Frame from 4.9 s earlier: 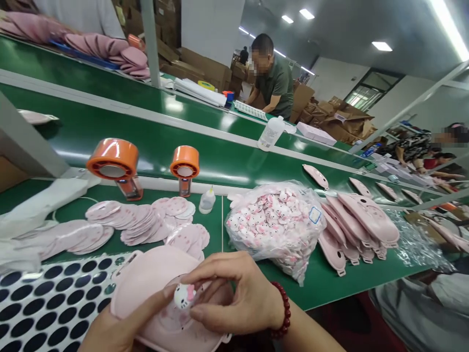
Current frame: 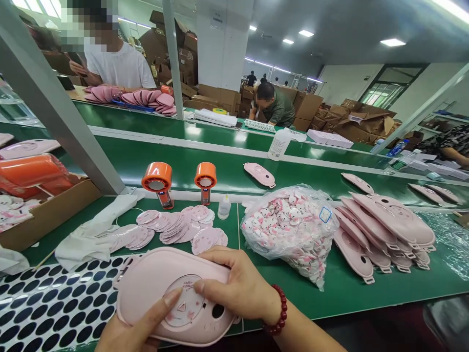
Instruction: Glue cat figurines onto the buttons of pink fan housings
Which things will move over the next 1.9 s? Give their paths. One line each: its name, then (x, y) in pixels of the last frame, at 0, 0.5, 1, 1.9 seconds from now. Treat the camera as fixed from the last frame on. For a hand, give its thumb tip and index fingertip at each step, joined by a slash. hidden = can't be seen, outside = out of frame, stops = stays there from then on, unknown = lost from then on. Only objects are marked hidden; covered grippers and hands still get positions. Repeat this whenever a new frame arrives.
pink fan housing: (176, 295) hidden hidden (144, 291)
small glue bottle with yellow tip: (224, 207) (224, 207) (225, 216) (207, 292)
right hand: (193, 290)/(186, 271) (214, 236)/(222, 215) (222, 225)/(221, 212) (204, 302)/(195, 287)

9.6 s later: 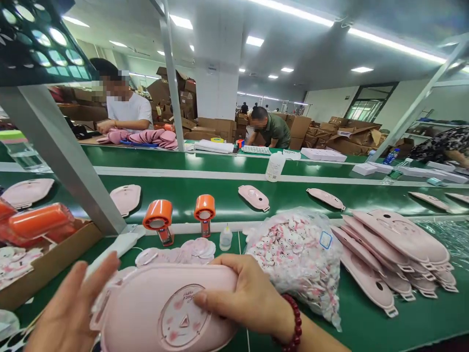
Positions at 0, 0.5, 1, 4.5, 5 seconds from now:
pink fan housing: (169, 308) (153, 322) (143, 331) hidden hidden
small glue bottle with yellow tip: (226, 239) (226, 239) (232, 255) (230, 236) (230, 236)
right hand: (193, 302)/(199, 287) (222, 262)/(236, 238) (230, 267)/(228, 244) (278, 249)/(273, 251) unknown

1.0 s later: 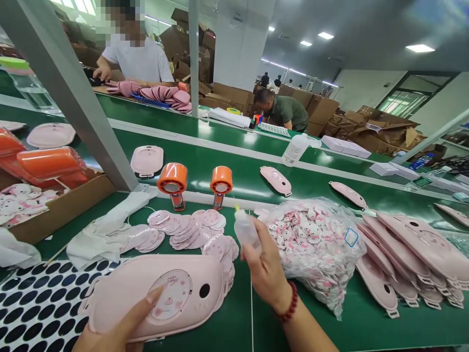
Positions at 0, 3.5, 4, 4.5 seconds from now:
pink fan housing: (156, 296) hidden hidden (191, 287)
small glue bottle with yellow tip: (247, 232) (239, 211) stops
right hand: (243, 243)/(243, 220) (289, 233)/(282, 233) unknown

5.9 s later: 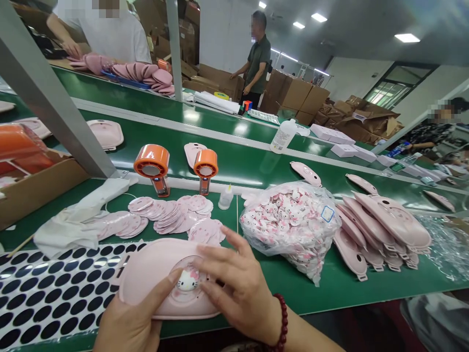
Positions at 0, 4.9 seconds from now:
pink fan housing: (172, 280) (276, 165)
pink fan housing: (194, 154) (160, 272)
left hand: (182, 264)/(163, 246) (157, 274)/(156, 261)
right hand: (199, 286)/(191, 264) (147, 336)/(157, 285)

